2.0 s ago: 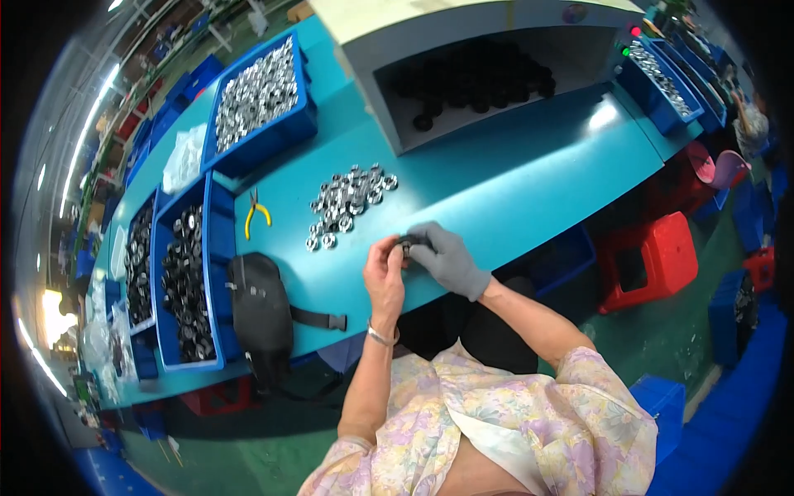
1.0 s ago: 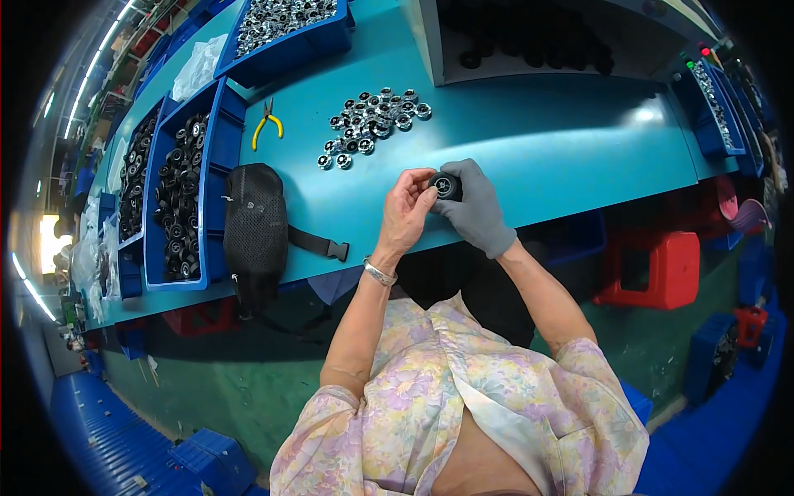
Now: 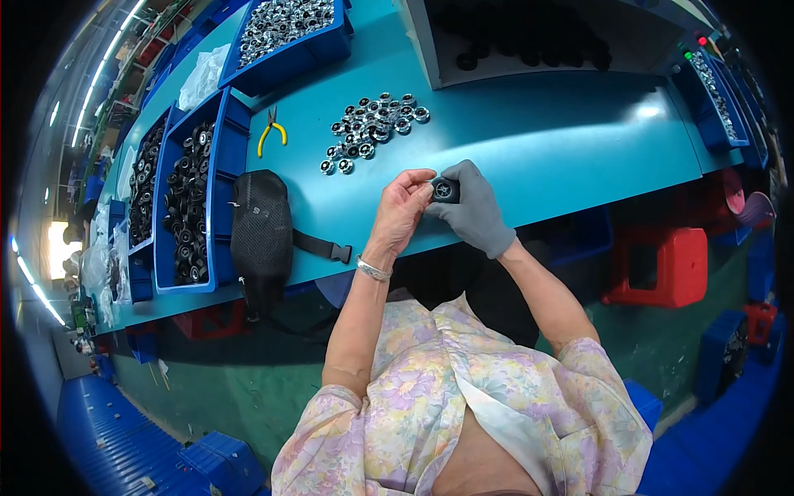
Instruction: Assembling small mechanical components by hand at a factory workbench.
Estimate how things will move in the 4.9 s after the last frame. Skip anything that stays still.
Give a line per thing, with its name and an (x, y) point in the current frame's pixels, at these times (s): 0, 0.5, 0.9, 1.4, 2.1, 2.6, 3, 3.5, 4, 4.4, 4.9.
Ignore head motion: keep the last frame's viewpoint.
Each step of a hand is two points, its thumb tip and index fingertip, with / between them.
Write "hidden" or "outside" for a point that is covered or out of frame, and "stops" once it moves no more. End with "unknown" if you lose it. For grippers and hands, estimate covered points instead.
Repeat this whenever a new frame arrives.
black toy wheel with chrome hub: (444, 191) (445, 188) (444, 194) (438, 184) (436, 193) (447, 188) (451, 209) (452, 257) (449, 301) (445, 323) (439, 339)
left hand: (432, 188)/(434, 175) (441, 193)/(438, 175) (440, 195)/(437, 180) (426, 180)/(426, 168) (427, 188)/(427, 176) (433, 183)/(436, 173) (439, 196)/(443, 186) (441, 247)/(450, 234) (439, 295)/(449, 270) (437, 322)/(450, 297) (432, 335)/(445, 316)
right hand: (433, 208)/(443, 176) (436, 202)/(446, 173) (434, 205)/(443, 177) (430, 202)/(440, 172) (427, 214)/(436, 184) (434, 209)/(445, 178) (438, 231)/(443, 199) (444, 278)/(456, 248) (436, 318)/(451, 295) (429, 337)/(450, 321) (427, 351)/(440, 335)

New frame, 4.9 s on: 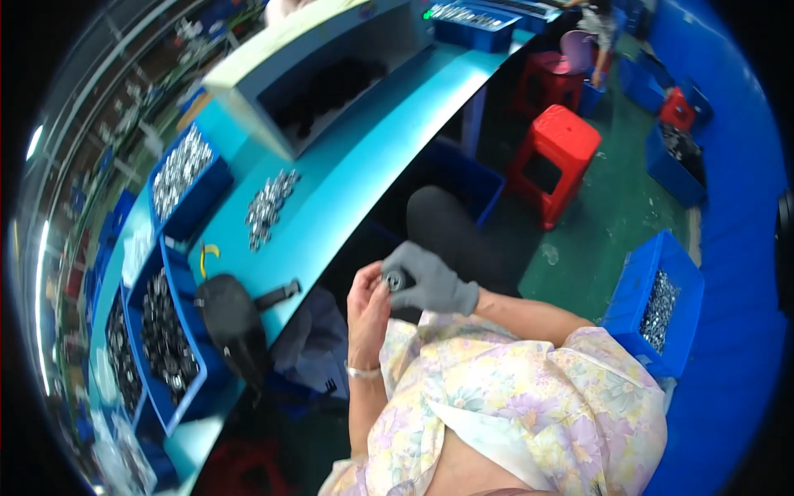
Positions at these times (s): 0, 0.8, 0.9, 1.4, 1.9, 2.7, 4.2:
black toy wheel with chrome hub: (395, 281) (381, 259) (370, 261) (377, 271) (353, 291) hidden hidden
left hand: (387, 281)/(386, 263) (371, 262)/(369, 249) (383, 269)/(358, 251) (394, 282)/(351, 257) (367, 299)/(333, 280) (378, 244)/(361, 223) (347, 221)/(336, 212)
right hand: (394, 298)/(390, 273) (387, 275)/(369, 243) (386, 250)/(368, 243) (379, 250)/(357, 269) (381, 261)/(365, 280) (400, 271)/(392, 275) (317, 100)/(318, 103)

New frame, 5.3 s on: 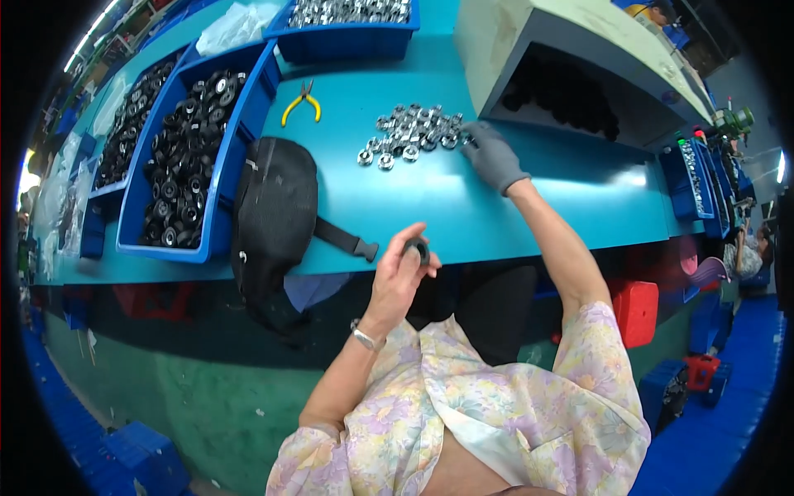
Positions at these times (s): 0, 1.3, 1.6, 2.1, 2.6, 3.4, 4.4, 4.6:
black rubber toy tire: (417, 252) (481, 285) (489, 283) (493, 293) (470, 272) (469, 283) (465, 301) (467, 306)
chrome wheel hub: hidden (483, 289) (491, 288) (491, 299) (480, 295) (464, 289) (463, 299) (465, 306)
left hand: (417, 248)/(427, 226) (477, 275)/(484, 272) (495, 294)/(492, 273) (491, 301)/(492, 279) (468, 277)/(468, 266) (462, 287)/(466, 272) (459, 292)/(460, 287) (463, 304)/(465, 293)
right hand: (468, 148)/(466, 130) (488, 289)/(487, 283) (498, 288)/(498, 277) (494, 300)/(496, 284) (478, 274)/(477, 269) (472, 287)/(473, 280) (459, 320)/(468, 284) (457, 323)/(471, 291)

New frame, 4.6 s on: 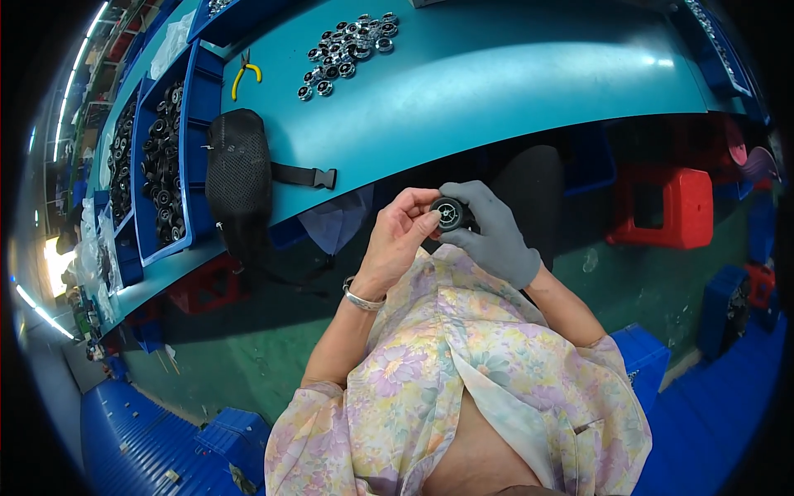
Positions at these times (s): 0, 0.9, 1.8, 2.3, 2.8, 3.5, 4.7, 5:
chrome wheel hub: (447, 215) (439, 213) (440, 214) (437, 218) (449, 215) (446, 223) (446, 223) (458, 228)
left hand: (440, 213)/(445, 199) (437, 219)/(434, 204) (427, 205)/(430, 197) (424, 201)/(427, 193) (443, 226)/(444, 202) (440, 224)/(449, 221) (426, 209)/(434, 231) (449, 227)/(447, 236)
right hand: (445, 236)/(447, 196) (447, 214)/(447, 198) (432, 236)/(436, 200) (424, 240)/(434, 204) (471, 181)/(430, 211) (437, 246)/(440, 207) (432, 253)/(439, 211) (433, 251)/(446, 214)

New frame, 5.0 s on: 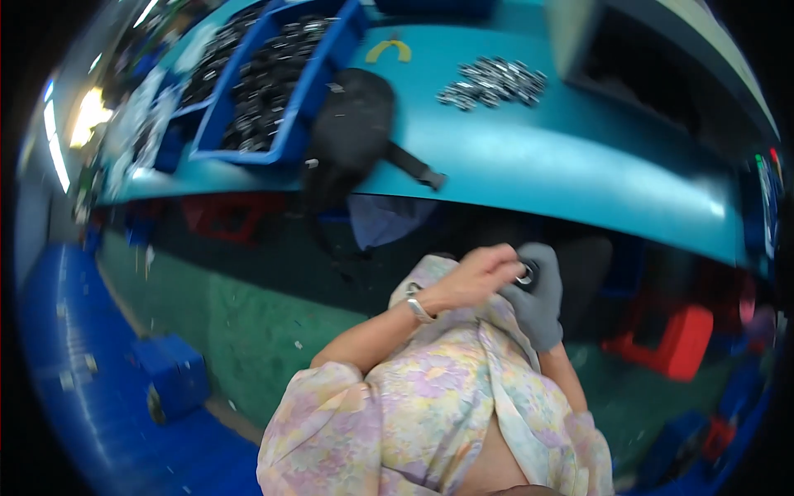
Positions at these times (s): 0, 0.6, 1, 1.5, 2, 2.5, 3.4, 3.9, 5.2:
black rubber toy tire: hidden hidden hidden hidden hidden (645, 97) (544, 137) (471, 171) (535, 226)
left hand: (519, 270)/(511, 277) (326, 91)/(310, 72) (522, 206)/(527, 192) (529, 208)/(533, 189) (528, 209)/(532, 191) (529, 203)/(534, 184) (471, 192)/(478, 213) (458, 158)/(480, 150) (536, 236)/(533, 225)
right hand: (495, 284)/(520, 259) (515, 277)/(530, 242) (540, 264)/(552, 243) (679, 115)/(678, 109) (668, 86)/(671, 77) (660, 96)/(644, 84) (534, 121)/(540, 108) (540, 121)/(535, 112) (536, 248)/(545, 232)

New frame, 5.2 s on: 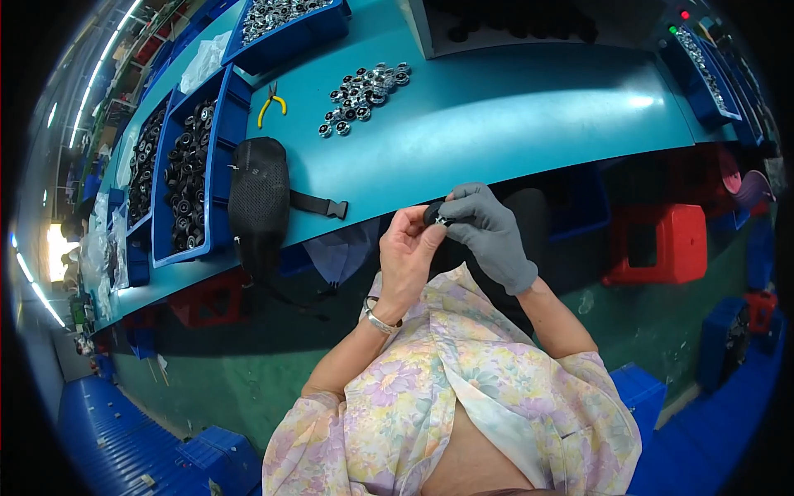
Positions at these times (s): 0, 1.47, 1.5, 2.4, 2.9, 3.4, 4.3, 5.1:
black rubber toy tire: (435, 213) (435, 229) (436, 230) (429, 251) (434, 252) (419, 272) (423, 281) (433, 269)
chrome wheel hub: (442, 221) (432, 236) (433, 236) hidden hidden hidden (421, 281) (432, 269)
left hand: (438, 223)/(437, 212) (427, 235)/(422, 225) (428, 237)/(424, 225) (427, 258)/(422, 249) (425, 255)/(429, 243) (417, 276)/(417, 271) (417, 284)/(419, 279) (420, 274)/(442, 263)
right hand: (447, 233)/(445, 216) (439, 234)/(437, 222) (441, 235)/(439, 222) (436, 253)/(436, 244) (434, 258)/(432, 244) (421, 278)/(425, 275) (421, 300)/(425, 282) (424, 293)/(429, 263)

